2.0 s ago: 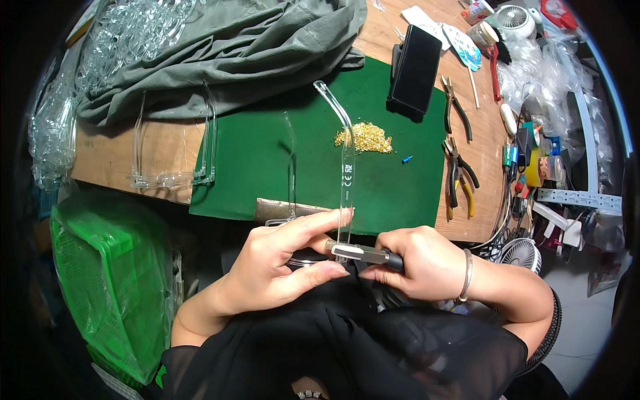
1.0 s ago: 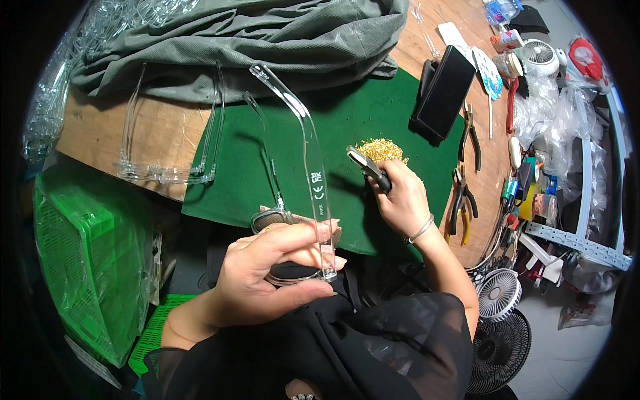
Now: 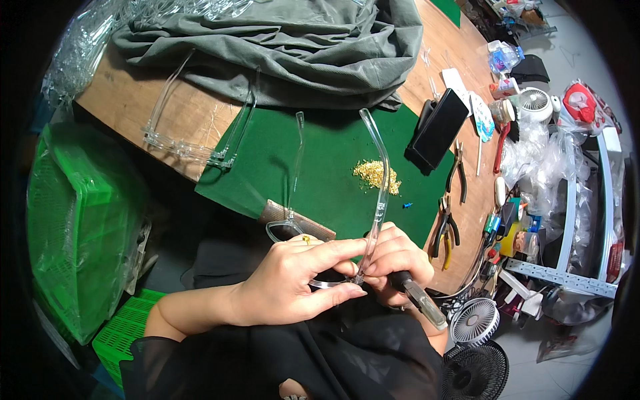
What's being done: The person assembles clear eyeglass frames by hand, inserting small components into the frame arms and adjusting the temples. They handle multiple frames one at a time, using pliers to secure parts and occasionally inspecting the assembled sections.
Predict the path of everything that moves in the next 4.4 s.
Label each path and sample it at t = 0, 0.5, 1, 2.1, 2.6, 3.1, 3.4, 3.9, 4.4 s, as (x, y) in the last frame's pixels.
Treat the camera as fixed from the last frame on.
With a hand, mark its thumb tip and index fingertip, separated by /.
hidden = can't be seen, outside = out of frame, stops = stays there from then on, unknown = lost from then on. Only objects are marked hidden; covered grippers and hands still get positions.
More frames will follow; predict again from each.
clear eyeglass frame: (322, 245) (319, 247) (313, 248) (297, 245) (317, 231) (330, 216) (302, 201) (196, 142) (196, 153)
black-handled pliers with white jaws: (413, 292) (410, 295) (408, 288) (361, 288) (370, 244) (365, 235) (370, 231) (387, 223) (382, 230)
left hand: (351, 293)/(362, 240) (348, 297)/(362, 244) (338, 299)/(354, 251) (325, 299)/(356, 268) (326, 289)/(350, 229) (331, 255)/(345, 194) (294, 253)/(310, 191) (216, 158)/(213, 125) (220, 3)/outside
right hand: (359, 277)/(369, 268) (356, 279)/(366, 271) (367, 274)/(376, 258) (362, 280)/(368, 268) (357, 257)/(363, 234) (354, 247)/(359, 228) (357, 246)/(361, 226) (366, 235)/(368, 223) (364, 240)/(367, 224)

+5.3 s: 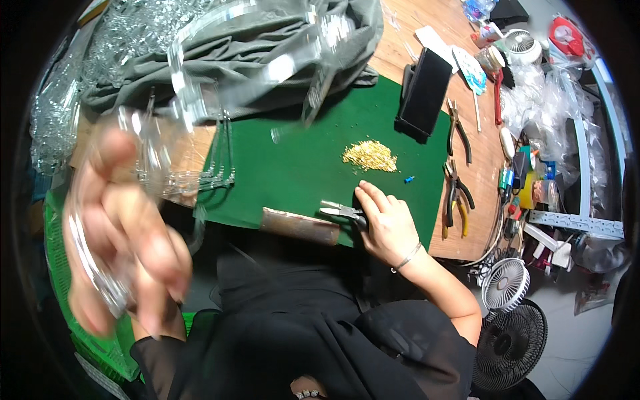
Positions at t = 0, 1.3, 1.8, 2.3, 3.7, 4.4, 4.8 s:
clear eyeglass frame: (185, 110) (313, 238) (313, 242) stops
black-handled pliers with white jaws: (350, 213) (412, 271) (412, 286) (404, 293) (412, 292) (405, 302) (408, 294)
left hand: (110, 228)/(137, 117) (361, 288)/(353, 217) (357, 301)/(353, 227) (359, 301)/(354, 229) (359, 313)/(358, 237) (356, 314)/(359, 238) (355, 316)/(360, 238)
right hand: (367, 224)/(361, 191) (352, 269)/(364, 257) (352, 281)/(362, 268) (353, 275)/(364, 269) (353, 290)/(363, 277) stops

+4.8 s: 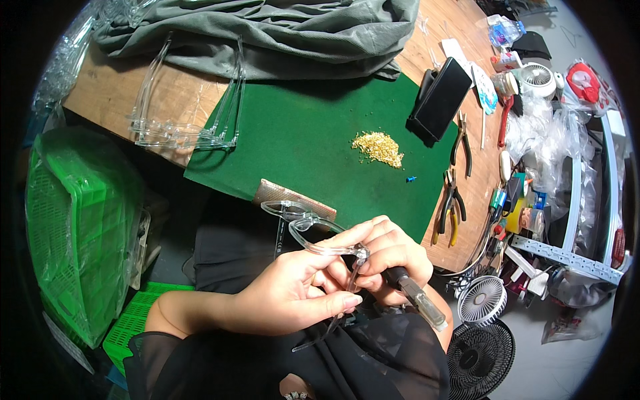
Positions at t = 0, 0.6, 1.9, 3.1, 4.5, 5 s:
clear eyeglass frame: (310, 225) (302, 225) (308, 235) (267, 205) (305, 226) (300, 224)
black-handled pliers with white jaws: (411, 290) (408, 273) (361, 283) (363, 160) (410, 289) (408, 287)
left hand: (349, 309)/(363, 226) (337, 308)/(349, 223) (343, 303)/(350, 234) (315, 276)/(320, 214) (350, 298)/(357, 220) (344, 300)/(354, 222)
right hand: (350, 283)/(363, 270) (368, 273)/(374, 256) (356, 301)/(379, 291) (368, 170)/(371, 162) (347, 268)/(358, 257) (342, 274)/(357, 258)

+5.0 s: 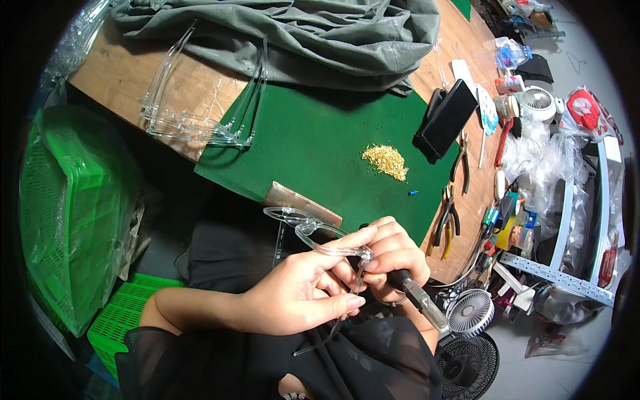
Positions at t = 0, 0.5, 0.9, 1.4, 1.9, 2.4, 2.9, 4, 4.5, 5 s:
clear eyeglass frame: (313, 229) (312, 235) (309, 234) (310, 235) (310, 235) (309, 233) (309, 237) (308, 241) (325, 218) (329, 215)
black-handled pliers with white jaws: (414, 293) (412, 300) (407, 298) (413, 298) (411, 298) (369, 286) (364, 285) (364, 287) (360, 295) (358, 295)
left hand: (353, 304)/(364, 230) (352, 308)/(362, 234) (352, 310)/(362, 234) (352, 311)/(359, 235) (352, 311)/(364, 233) (342, 304)/(354, 234) (345, 302)/(354, 233) (342, 303)/(354, 240) (336, 308)/(374, 275) (355, 327)/(374, 274)
right hand: (353, 279)/(368, 264) (355, 283)/(371, 269) (352, 283)/(369, 269) (356, 285)/(369, 270) (356, 286)/(369, 270) (353, 304)/(346, 295) (353, 309)/(355, 302) (353, 311)/(353, 293) (357, 285)/(364, 264) (355, 281)/(362, 260)

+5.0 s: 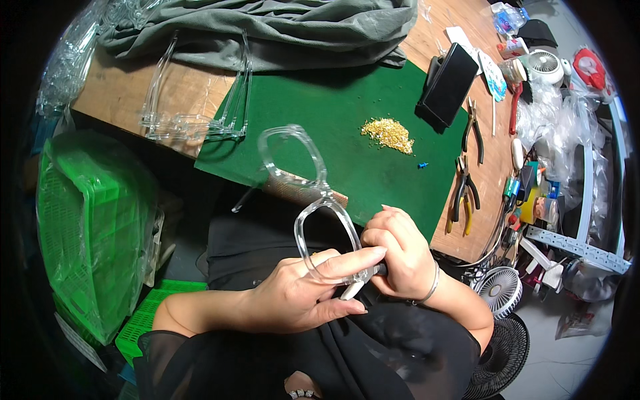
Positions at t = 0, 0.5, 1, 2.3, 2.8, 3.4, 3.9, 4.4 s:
clear eyeglass frame: (323, 192) (333, 185) (317, 176) (290, 152) (314, 167) (356, 130) (338, 119) (329, 118)
black-handled pliers with white jaws: (367, 277) (369, 270) (362, 260) (385, 168) (375, 151) (426, 225) (371, 162) (371, 145)
left hand: (361, 311)/(376, 252) (356, 287)/(374, 249) (362, 297)/(369, 224) (331, 270)/(352, 237) (333, 276)/(349, 229) (359, 231)/(326, 129) (352, 224)/(299, 113) (349, 228)/(290, 106)
right hand: (365, 262)/(367, 238) (368, 255)/(372, 242) (365, 254)/(367, 227) (384, 181)/(390, 161) (373, 162)/(380, 154) (370, 215)/(380, 209) (379, 171)/(381, 159) (371, 156)/(379, 148)

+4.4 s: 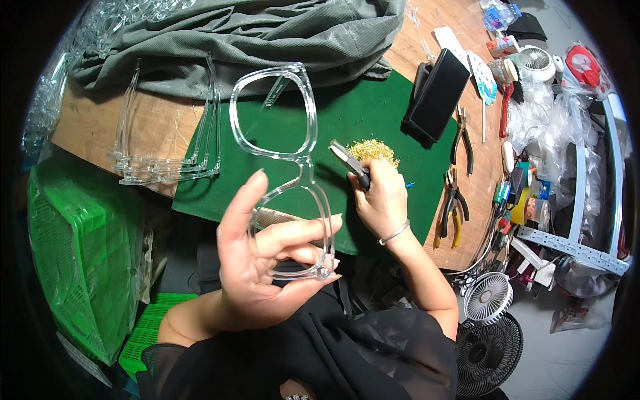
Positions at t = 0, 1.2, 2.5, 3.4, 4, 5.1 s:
clear eyeglass frame: (300, 168) (342, 192) (344, 195) (345, 198) hidden (343, 207)
black-handled pliers with white jaws: (353, 166) (399, 307) (403, 315) (399, 316) (398, 329) (399, 327)
left hand: (329, 275)/(254, 167) (339, 281)/(302, 200) (339, 286)/(304, 203) (338, 287)/(305, 208) unknown
right hand: (353, 178)/(361, 169) (341, 279)/(356, 277) (339, 292)/(357, 281) (336, 294)/(355, 284) (336, 304)/(355, 292) (334, 301)/(357, 291)

